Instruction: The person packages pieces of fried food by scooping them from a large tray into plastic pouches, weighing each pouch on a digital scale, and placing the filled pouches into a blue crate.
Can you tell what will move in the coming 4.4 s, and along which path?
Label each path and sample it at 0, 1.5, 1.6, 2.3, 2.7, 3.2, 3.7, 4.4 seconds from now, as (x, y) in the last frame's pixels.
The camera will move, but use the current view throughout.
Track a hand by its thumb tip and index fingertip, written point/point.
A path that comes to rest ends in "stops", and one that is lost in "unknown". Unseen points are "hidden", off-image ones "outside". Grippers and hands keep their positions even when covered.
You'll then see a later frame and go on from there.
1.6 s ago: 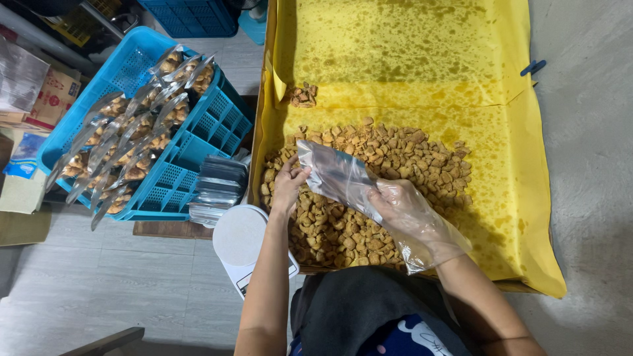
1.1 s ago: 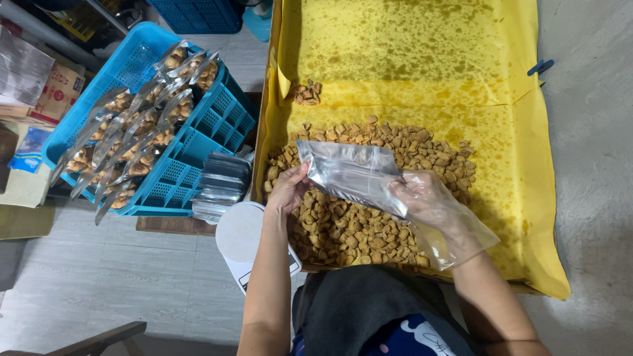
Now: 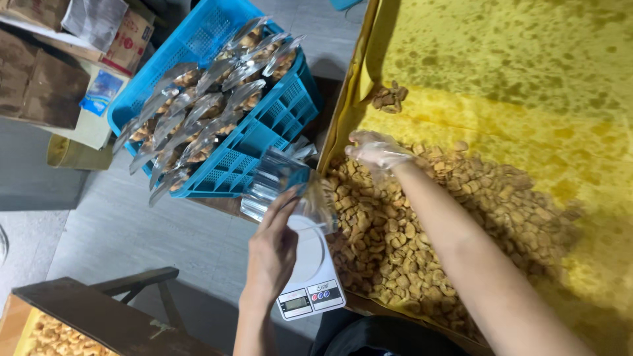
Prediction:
clear and silver plastic pouch: (309, 203) (322, 235) (324, 235) (335, 240) (329, 235) (355, 223) (346, 235) (387, 238)
pile of fried food pieces: (425, 222) (447, 260) (448, 263) (461, 252) (461, 241) (471, 235) (473, 237) (469, 246)
left hand: (287, 231)/(298, 197) (299, 254)/(308, 219) (297, 259)/(307, 224) (310, 259)/(323, 227) (302, 260)/(314, 227) (324, 243)/(338, 212) (317, 256)/(333, 223) (360, 249)/(382, 219)
right hand: (346, 153)/(350, 139) (377, 235)/(380, 234) (333, 212)/(330, 218) (402, 262)/(403, 256) (332, 229)/(332, 230) (336, 289)/(343, 286) (344, 242)/(346, 238) (405, 289)/(396, 263)

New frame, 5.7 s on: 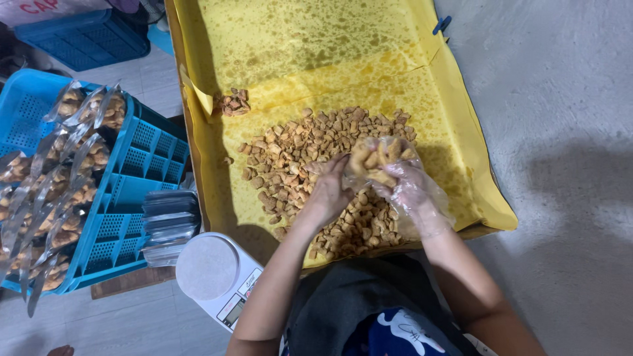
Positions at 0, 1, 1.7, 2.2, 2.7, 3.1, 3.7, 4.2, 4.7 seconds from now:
clear and silver plastic pouch: (354, 176) (352, 175) (318, 177) (324, 172) (366, 159) (365, 160) (337, 167) (336, 166) (351, 165)
pile of fried food pieces: (331, 173) (344, 169) (333, 168) (332, 174) (344, 164) (354, 168) stops
left hand: (348, 193)/(349, 156) (360, 185)/(353, 159) (312, 192)/(310, 158) (316, 189)/(315, 152) (374, 166)/(359, 135) (369, 177)/(363, 136) (329, 188)/(329, 146) (320, 177)/(321, 138) (348, 184)/(345, 146)
right hand: (387, 162)/(379, 144) (428, 104)/(423, 98) (362, 133)/(389, 123) (354, 173)/(353, 169) (407, 131)/(389, 110) (390, 136)/(372, 123) (439, 174)/(443, 174) (399, 192)/(403, 184) (437, 117)/(408, 125)

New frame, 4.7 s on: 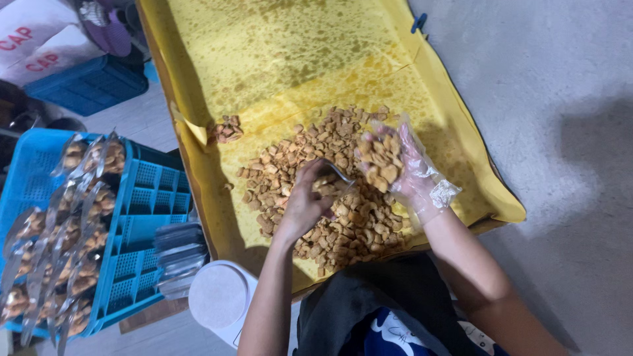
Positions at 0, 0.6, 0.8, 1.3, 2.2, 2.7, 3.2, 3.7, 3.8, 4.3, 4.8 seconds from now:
clear and silver plastic pouch: (331, 181) (327, 176) (318, 178) (321, 178) (308, 170) (312, 166) (304, 171) (306, 168) (306, 168) (307, 178) (306, 177)
pile of fried food pieces: (326, 188) (318, 214) stops
left hand: (330, 200)/(323, 162) (323, 187)/(320, 158) (315, 188)/(313, 157) (310, 188)/(314, 156) (275, 197)/(272, 187) (281, 193)/(273, 184) (283, 193)/(276, 181) (280, 191)/(273, 180) (280, 193)/(276, 183) (277, 192)/(284, 191) (267, 197)/(283, 195)
right hand: (408, 121)/(381, 133) (333, 136)/(313, 132) (335, 196)/(313, 170) (323, 182)/(319, 173) (344, 163)/(325, 149) (351, 160)/(326, 146) (344, 170)/(312, 155) (345, 168)/(318, 153) (345, 167)/(319, 152) (337, 173)/(313, 161) (327, 174)/(310, 158)

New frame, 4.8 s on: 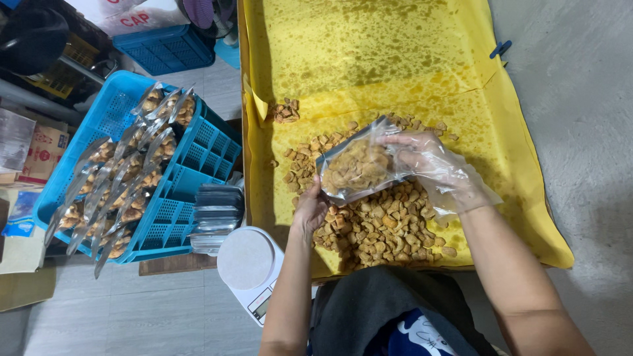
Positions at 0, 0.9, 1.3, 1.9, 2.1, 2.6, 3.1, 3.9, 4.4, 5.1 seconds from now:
clear and silver plastic pouch: (360, 164) (351, 172) (327, 179) (329, 171) (339, 168) (348, 169) (310, 198) (201, 270) (189, 278) (197, 274)
pile of fried food pieces: (368, 203) (368, 203) (366, 191) (368, 187) (369, 191) (358, 198) stops
left hand: (313, 178)/(327, 180) (344, 171)/(343, 152) (320, 187)/(319, 158) (317, 187)/(317, 153) (331, 187)/(334, 150) (343, 181)/(336, 151) (296, 203)/(298, 179) (178, 285)/(166, 265) (155, 300)/(147, 288) (204, 297)/(182, 278)
right hand: (391, 160)/(376, 142) (358, 154)/(351, 141) (388, 196)/(392, 182) (378, 192)/(378, 173) (386, 160)/(375, 142) (349, 151)/(340, 134) (359, 156)/(355, 148) (330, 186)/(323, 177) (328, 188)/(323, 182) (326, 199)/(323, 193)

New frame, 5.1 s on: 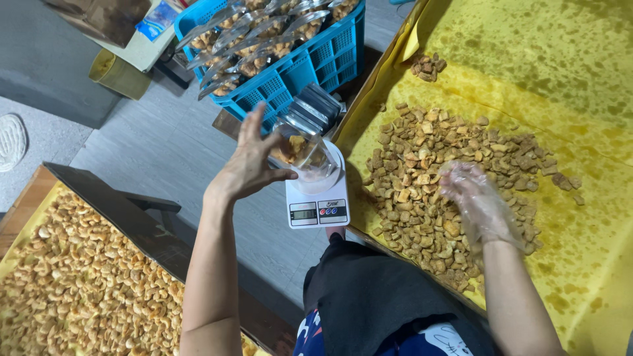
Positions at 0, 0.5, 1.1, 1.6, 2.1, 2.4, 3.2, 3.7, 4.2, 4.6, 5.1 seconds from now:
clear and silver plastic pouch: (302, 153) (411, 81) (510, 90) (491, 81) (474, 81) (483, 89) (550, 185) (521, 174) (501, 145) (491, 137) (429, 188)
left hand: (294, 176)/(287, 148) (375, 27)/(364, 36) (553, 11)/(529, 19) (512, 51)/(498, 23) (485, 52)/(464, 42) (493, 53)/(471, 56) (412, 184)/(423, 179) (455, 131)/(457, 114) (513, 132)/(518, 120) (521, 84)/(501, 88) (439, 144)/(428, 139)
right hand: (449, 173)/(445, 166) (478, 149)/(443, 136) (526, 143)/(494, 121) (508, 141)/(482, 121) (492, 142)/(467, 128) (498, 145)/(481, 126) (566, 223)/(547, 200) (561, 221)/(540, 198) (534, 187)/(507, 162) (515, 180)/(493, 152) (529, 217)/(479, 166)

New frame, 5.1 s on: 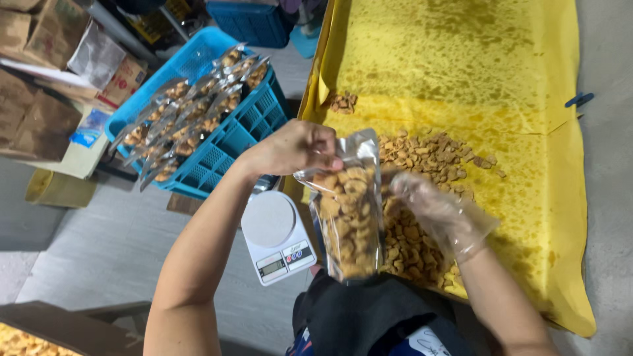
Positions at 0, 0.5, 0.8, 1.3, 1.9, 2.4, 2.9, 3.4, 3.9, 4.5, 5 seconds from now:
clear and silver plastic pouch: (346, 208) (343, 252) (341, 252) (344, 251) (318, 238) (158, 35) (204, 68) (194, 71) stops
clear and silver plastic pouch: hidden hidden hidden hidden hidden hidden hidden hidden hidden (244, 196) (259, 171)
left hand: (341, 169)/(332, 167) (325, 201)/(322, 178) (331, 191)/(327, 189) (307, 219)/(295, 217) (273, 203)/(282, 192) (121, 28)/(119, 3) (179, 68)/(180, 55) (165, 80)/(161, 73) (227, 213)/(229, 208) (240, 202)/(245, 205) (276, 166)/(285, 161)
right hand: (429, 204)/(381, 175) (355, 178)/(336, 173) (350, 181)/(335, 179) (355, 187)/(344, 188) (292, 177)/(288, 182) (150, 3)/outside (204, 53)/(197, 48) (204, 67)/(197, 57) (264, 117)/(265, 118) (290, 149)/(293, 147) (341, 150)/(321, 138)

